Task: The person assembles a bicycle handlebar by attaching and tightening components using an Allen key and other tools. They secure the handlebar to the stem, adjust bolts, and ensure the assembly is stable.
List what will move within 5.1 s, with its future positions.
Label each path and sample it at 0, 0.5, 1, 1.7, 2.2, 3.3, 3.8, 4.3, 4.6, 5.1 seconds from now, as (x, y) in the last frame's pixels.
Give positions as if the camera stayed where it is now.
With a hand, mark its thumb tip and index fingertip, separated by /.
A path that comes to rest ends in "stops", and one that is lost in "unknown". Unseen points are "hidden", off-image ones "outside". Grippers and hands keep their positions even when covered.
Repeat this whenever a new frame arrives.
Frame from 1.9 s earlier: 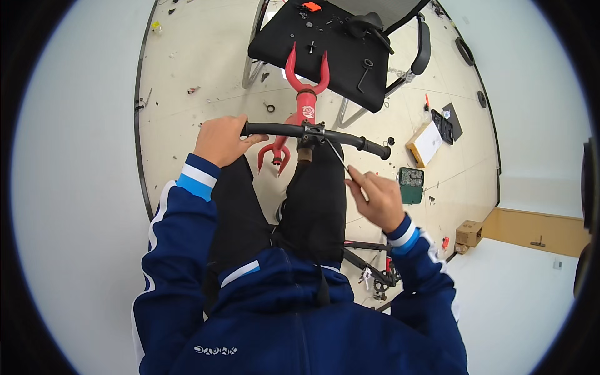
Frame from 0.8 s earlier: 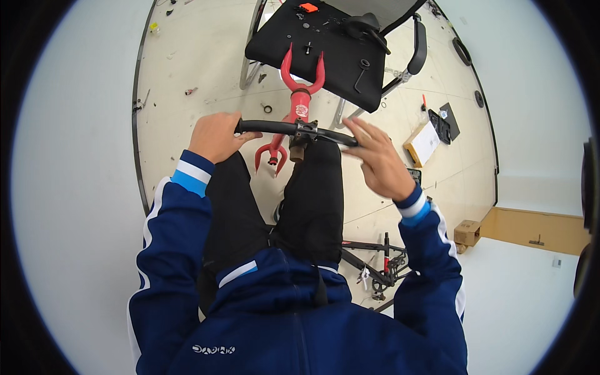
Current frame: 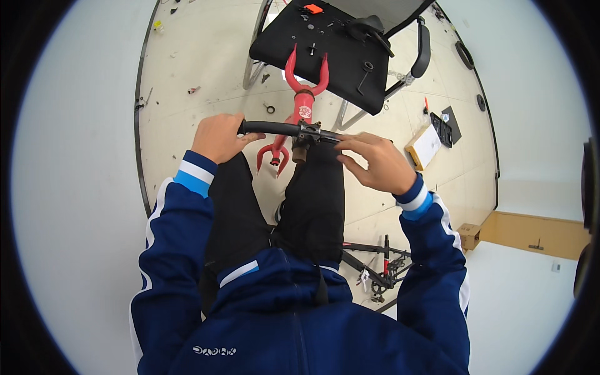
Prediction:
long silver Allen key: (333, 138) hidden hidden (342, 151) (304, 146) (308, 110) (346, 125) (335, 162) (324, 163) (315, 158)
right hand: (345, 160)/(343, 152) (309, 111)/(306, 97) (303, 120)/(292, 107) (364, 169)/(355, 168) (311, 171)/(294, 161) (348, 109)/(335, 95) (363, 129)/(359, 115) (345, 182)/(347, 173) (343, 210)/(331, 177) (316, 201)/(319, 185)

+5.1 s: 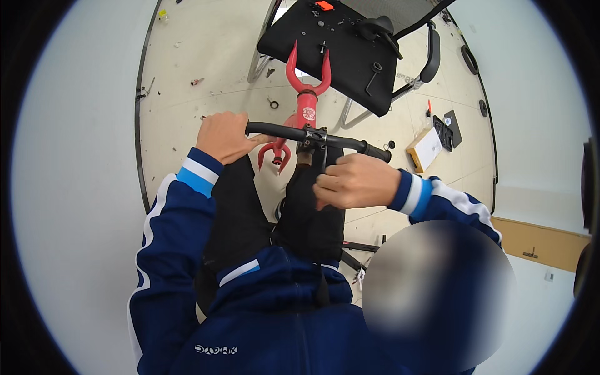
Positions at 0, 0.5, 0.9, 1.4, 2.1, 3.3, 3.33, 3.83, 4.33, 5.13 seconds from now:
long silver Allen key: (324, 160) (314, 146) (305, 135) (295, 121) hidden hidden hidden hidden (308, 139) (306, 135)
left hand: (272, 142)/(234, 134) (269, 138)/(238, 133) (276, 140)/(243, 137) (276, 139)/(246, 137) (278, 142)/(247, 138) (278, 142)/(245, 137) (278, 140)/(245, 135) (272, 139)/(243, 134) (290, 135)/(287, 128) (289, 134)/(289, 129)
right hand: (323, 203)/(327, 188) (276, 135)/(288, 128) (284, 123)/(292, 121) (287, 127)/(288, 123) (279, 134)/(283, 131) (285, 134)/(288, 132) (285, 133)/(288, 131) (289, 138)/(293, 126) (320, 154)/(321, 142) (322, 143)/(323, 136)

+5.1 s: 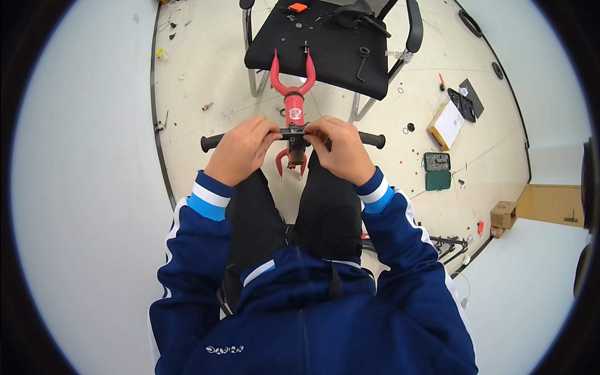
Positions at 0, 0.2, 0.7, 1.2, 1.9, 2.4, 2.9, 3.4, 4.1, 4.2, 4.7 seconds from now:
long silver Allen key: (292, 133) (284, 130) (281, 138) (279, 137) (331, 151) (284, 179) (275, 154) (293, 162) (316, 174) (320, 170) (310, 173)
left hand: (275, 136)/(273, 132) (270, 133)/(268, 129) (269, 145)/(265, 141) (262, 142)/(261, 134) (305, 147)/(314, 142) (276, 165)/(293, 151) (263, 161)/(273, 151) (305, 121)/(309, 116) (305, 150)/(309, 141) (299, 150)/(303, 141) (301, 231)/(303, 225)
right hand: (310, 138)/(309, 131) (303, 137)/(302, 130) (300, 139)/(297, 132) (300, 139)/(299, 134) (268, 326)/(272, 316) outside/(279, 368) (324, 293)/(333, 279) (305, 157)/(302, 142) (316, 177)/(313, 162) (317, 174)/(313, 159) (309, 170)/(307, 156)

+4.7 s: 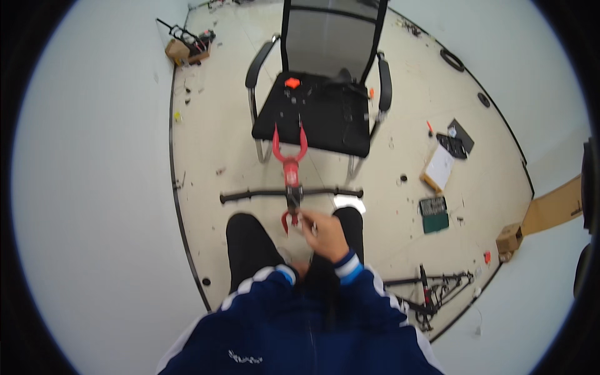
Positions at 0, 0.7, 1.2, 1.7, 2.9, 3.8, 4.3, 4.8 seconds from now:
red bicycle frame with black handlebar: (293, 191) (297, 216) (296, 190) (293, 189) (282, 189) (286, 191) (287, 192) (276, 195)
long silver Allen key: (307, 223) (311, 224) (314, 211) (287, 213) (295, 193) (285, 198) (295, 204) (283, 219)
left hand: (307, 280)/(309, 275) (313, 262)/(313, 258) (298, 211)/(300, 217) (287, 193)/(285, 193) (286, 194)/(285, 189) (276, 196)/(274, 191) (282, 210)/(288, 203) (267, 206)/(270, 190)
right hand: (307, 221)/(305, 210) (308, 227)/(304, 219) (314, 218)/(312, 210) (285, 228)/(287, 214) (305, 195)/(301, 185) (286, 210)/(285, 199) (299, 214)/(296, 204) (286, 213)/(280, 206)

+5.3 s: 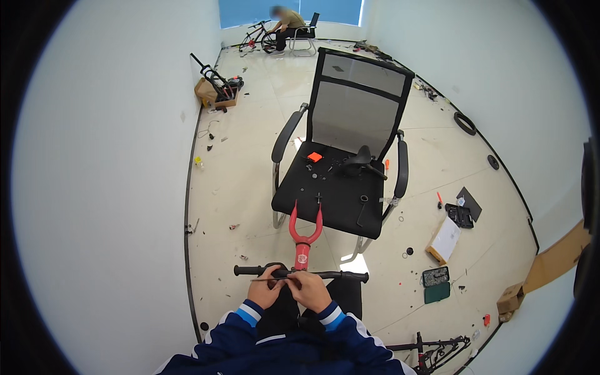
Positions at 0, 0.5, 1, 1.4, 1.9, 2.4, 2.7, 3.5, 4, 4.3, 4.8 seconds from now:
long silver Allen key: (269, 279) (286, 257) (300, 292) (301, 294) (275, 279) (301, 267) (313, 277) (313, 288) (293, 294) (299, 261) (317, 290)
left hand: (284, 282)/(276, 267) (288, 275)/(285, 269) (292, 281)/(289, 275) (292, 283)/(292, 279) (254, 269)/(252, 257) (260, 273)/(256, 262) (265, 277)/(260, 267) (262, 276)/(257, 267) (264, 277)/(260, 267) (264, 277)/(260, 266) (261, 276)/(256, 266)
right hand: (288, 281)/(290, 277) (289, 279)/(294, 278) (302, 291)/(304, 286) (294, 294)/(296, 287) (290, 281)/(294, 278) (294, 275)/(297, 270) (306, 284)/(302, 273) (317, 296)/(317, 287) (280, 317)/(281, 309) (289, 243)/(291, 241) (329, 302)/(334, 302)

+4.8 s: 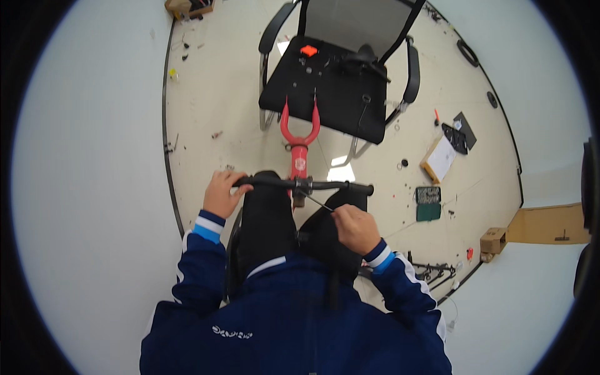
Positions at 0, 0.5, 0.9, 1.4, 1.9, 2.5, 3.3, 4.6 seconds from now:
red bicycle frame with black handlebar: (299, 183) (301, 181) (301, 182) (302, 183) (306, 185) (309, 183) stops
long silver Allen key: (319, 202) (315, 182) (312, 166) (312, 210) (317, 210) (322, 211) (335, 181) hidden
left hand: (252, 189)/(245, 177) (255, 189)/(247, 176) (255, 188)/(246, 176) (254, 188)/(243, 177) (260, 190)/(252, 179) (262, 191)/(251, 181) (268, 192)/(256, 181) (260, 189)/(254, 186)
right hand: (333, 217)/(338, 217) (250, 202)/(255, 183) (318, 149)/(318, 147) (330, 232)/(331, 229) (282, 166)/(280, 160) (325, 232)/(337, 231) (351, 171)/(359, 176) (283, 208)/(280, 202)

